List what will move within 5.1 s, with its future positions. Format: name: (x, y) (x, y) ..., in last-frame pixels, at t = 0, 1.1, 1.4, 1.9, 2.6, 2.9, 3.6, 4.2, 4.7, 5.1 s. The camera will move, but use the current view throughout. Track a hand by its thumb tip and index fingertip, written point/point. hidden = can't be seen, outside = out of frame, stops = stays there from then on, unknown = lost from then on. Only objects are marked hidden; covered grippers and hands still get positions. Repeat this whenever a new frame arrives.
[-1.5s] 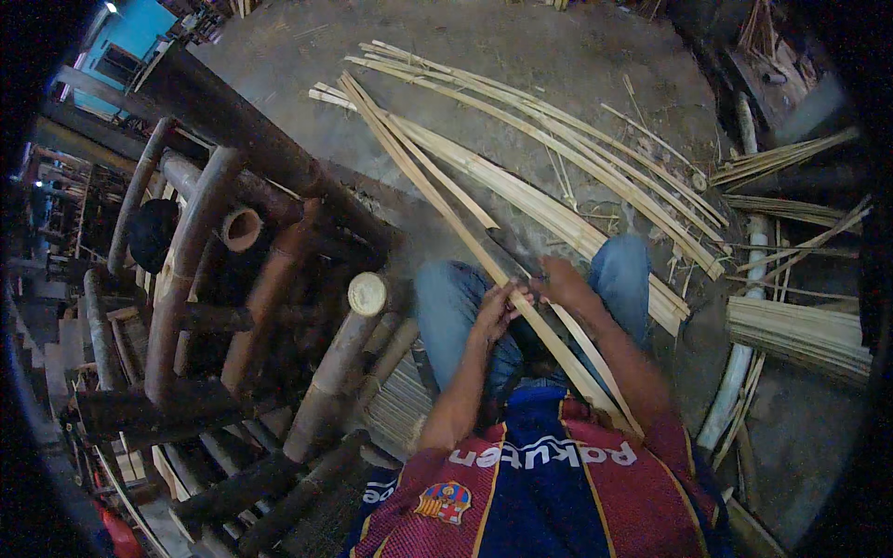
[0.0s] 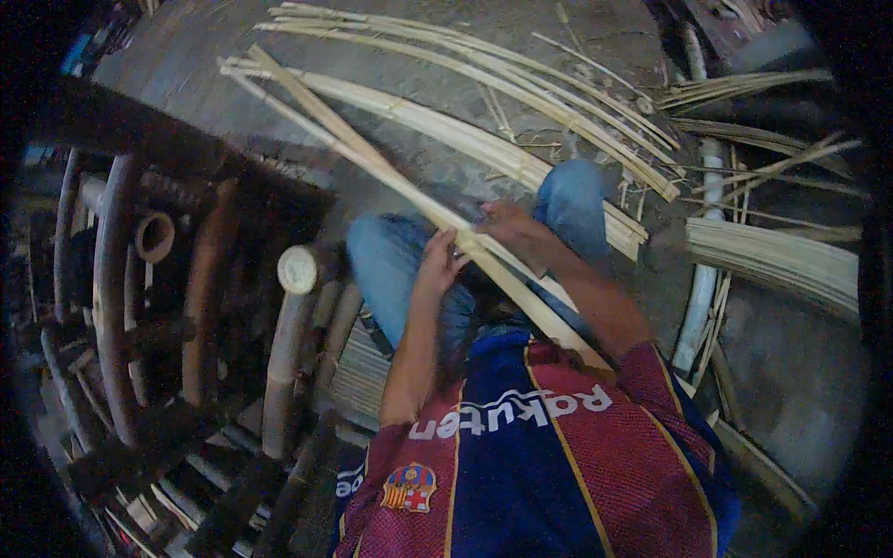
bunch of long bamboo strips: (449, 223) (434, 206) (425, 206) (421, 212) (418, 208) (443, 197) (484, 171) (439, 113) (340, 100) (330, 92)
wooden-handled knife: (481, 215) (479, 222) (479, 225) (481, 221) (491, 159) (494, 147) stops
left hand: (453, 227)/(459, 225) (449, 223)/(461, 224) (449, 225)/(461, 227) (446, 229)/(456, 229) (449, 229)/(457, 232) (478, 218)/(487, 223) (379, 171)/(393, 170) outside (225, 64)/(256, 34) (248, 65)/(263, 44)
right hand: (475, 234)/(483, 210) (464, 227)/(466, 205) (459, 229)/(461, 218) (463, 214)/(468, 220) (478, 173)/(488, 165) (422, 176)/(432, 187) (466, 177)/(466, 166) (498, 190)/(500, 163) (519, 233)/(515, 210) (529, 241)/(527, 222)

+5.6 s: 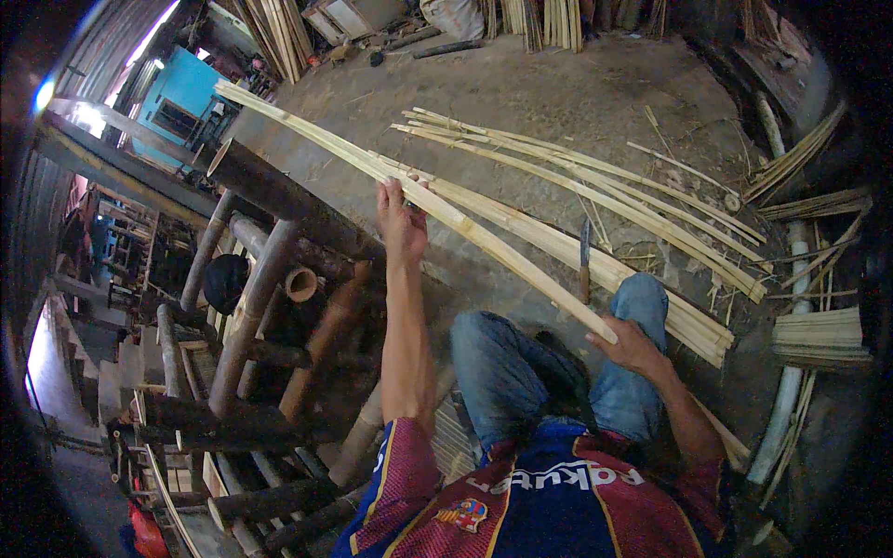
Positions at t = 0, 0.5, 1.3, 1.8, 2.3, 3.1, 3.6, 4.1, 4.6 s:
bunch of long bamboo strips: (433, 205) (447, 215) (417, 294) (496, 275) (536, 293) (549, 176) (602, 156) (582, 269) (579, 276)
left hand: (390, 181)/(395, 172) (425, 200)/(432, 191) (165, 289)/(165, 268) (448, 296)/(468, 275) (511, 306)/(515, 291) (434, 356)/(428, 285) (547, 277)/(541, 261) (552, 331)/(549, 339) (543, 347)/(547, 338)
right hand: (589, 340)/(597, 329) (619, 349)/(634, 327) (622, 290)/(616, 271) (614, 183)/(626, 173) (550, 249)/(546, 261) (608, 78)/(604, 91) (674, 27)/(660, 36) (591, 286)/(578, 294) (555, 322)/(558, 324)

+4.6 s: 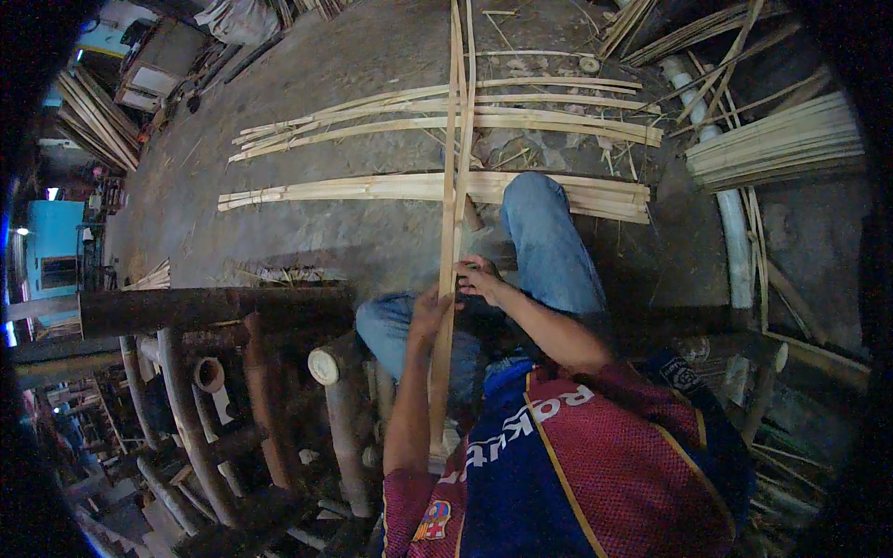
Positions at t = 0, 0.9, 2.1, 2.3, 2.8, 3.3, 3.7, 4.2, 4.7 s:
bunch of long bamboo strips: (453, 209) (450, 247) (445, 242) (449, 235) (449, 204) (457, 199) (457, 206) (450, 204) (444, 213)
left hand: (454, 296)/(454, 285) (421, 298)/(421, 289) (433, 387)/(445, 380) (450, 385)/(457, 382) (457, 341)/(458, 339) (463, 347)/(462, 342) (459, 364)/(457, 355) (440, 383)/(440, 374) (415, 389)/(403, 376)
right hand: (454, 266)/(459, 264) (467, 236)/(449, 243) (460, 183)/(437, 192) (466, 186)/(442, 194) (465, 333)/(461, 340) (473, 332)/(477, 338) (470, 250)/(461, 255) (439, 275)/(438, 276) (422, 295)/(423, 298)

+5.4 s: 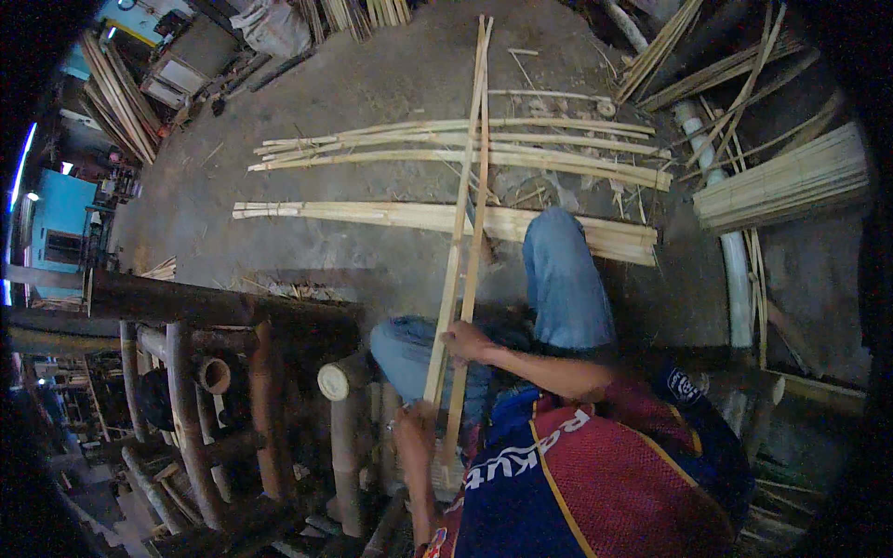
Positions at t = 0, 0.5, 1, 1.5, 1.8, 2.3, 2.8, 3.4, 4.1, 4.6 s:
bunch of long bamboo strips: (467, 237) (481, 211) (473, 236) (464, 232) (462, 232) (469, 225) (470, 227) (465, 230) (468, 238) (466, 242)
left hand: (427, 414)/(418, 409) (440, 413)/(422, 402) (447, 409)/(431, 396) (432, 403)/(424, 397) (440, 404)/(433, 403) (444, 406)/(434, 400) (446, 403)/(433, 398) (445, 406)/(437, 399) (429, 402)/(434, 399) (442, 406)/(433, 400)
right hand: (442, 335)/(450, 341) (466, 316)/(466, 318) (491, 268)/(483, 276) (466, 275)/(463, 279) (464, 277)/(459, 283) (470, 274)/(468, 279) (467, 275)/(466, 281) (470, 272)/(468, 279) (455, 309)/(464, 304) (468, 299)/(472, 299)

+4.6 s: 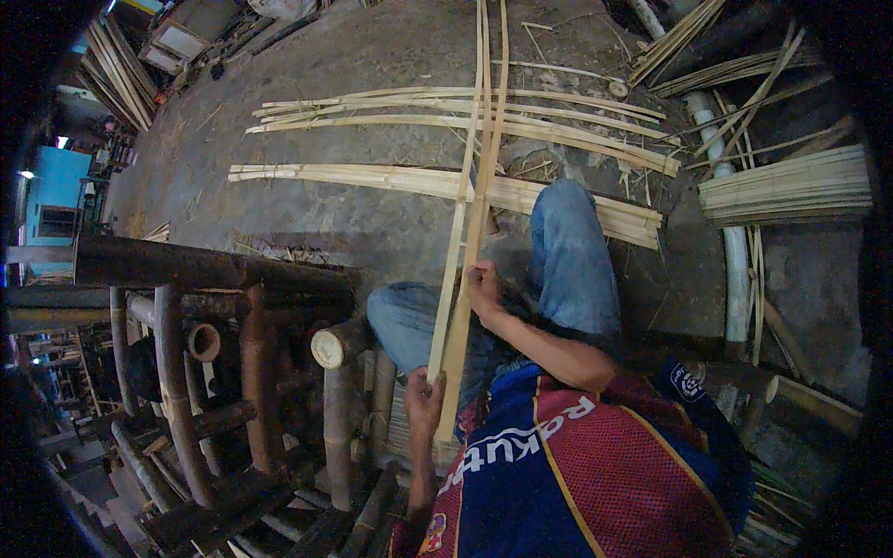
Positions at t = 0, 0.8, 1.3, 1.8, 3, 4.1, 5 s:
left hand: (440, 379)/(430, 372) (444, 380)/(436, 370) (446, 379)/(436, 371) (449, 378)/(440, 377) (444, 366)/(433, 358) (456, 368)/(440, 354) (452, 359)/(438, 345)
right hand: (469, 269)/(474, 269) (456, 252)/(468, 250) (469, 253)/(479, 250) (467, 243)/(470, 242) (465, 261)/(468, 267) (466, 256)/(461, 265) (466, 246)/(455, 254)

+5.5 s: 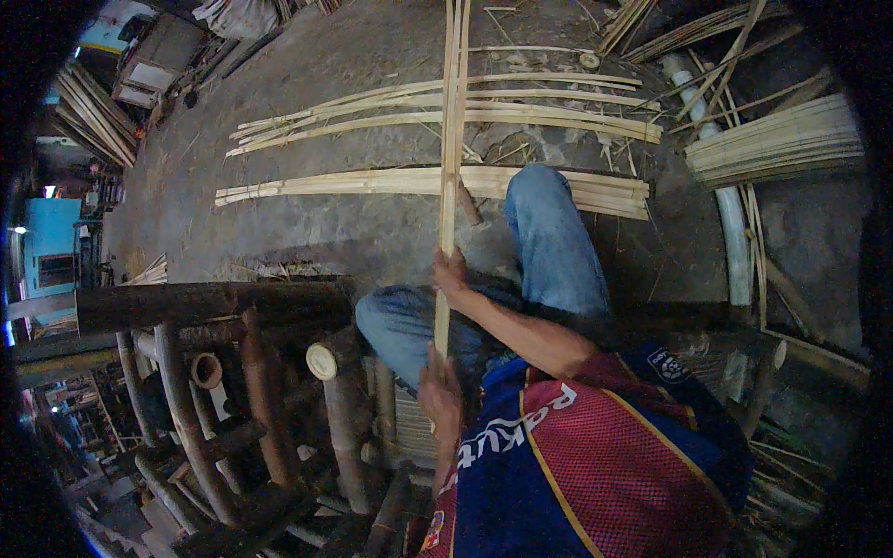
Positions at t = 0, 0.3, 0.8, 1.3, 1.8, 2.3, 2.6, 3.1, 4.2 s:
bunch of long bamboo strips: (448, 209) (454, 206) (453, 194) (451, 189) (447, 199) (448, 202) (454, 197) (457, 191) (414, 238)
thin bamboo sliver: hidden hidden hidden hidden hidden (601, 249) (581, 264) (575, 76) (456, 356)
left hand: (451, 361)/(430, 345) (449, 342)/(438, 332) (455, 331)/(449, 325) (455, 338)/(449, 339) (451, 346)/(456, 353) (453, 352)/(452, 356) (454, 350)/(458, 359) (462, 338)/(464, 342) (421, 350)/(416, 343)
right hand: (434, 247)/(439, 255) (440, 257)/(443, 262) (432, 234)/(447, 238) (433, 230)/(444, 208) (601, 221)/(604, 225) (591, 255)/(595, 258) (576, 260)/(576, 261) (571, 105)/(561, 96) (445, 356)/(447, 356)

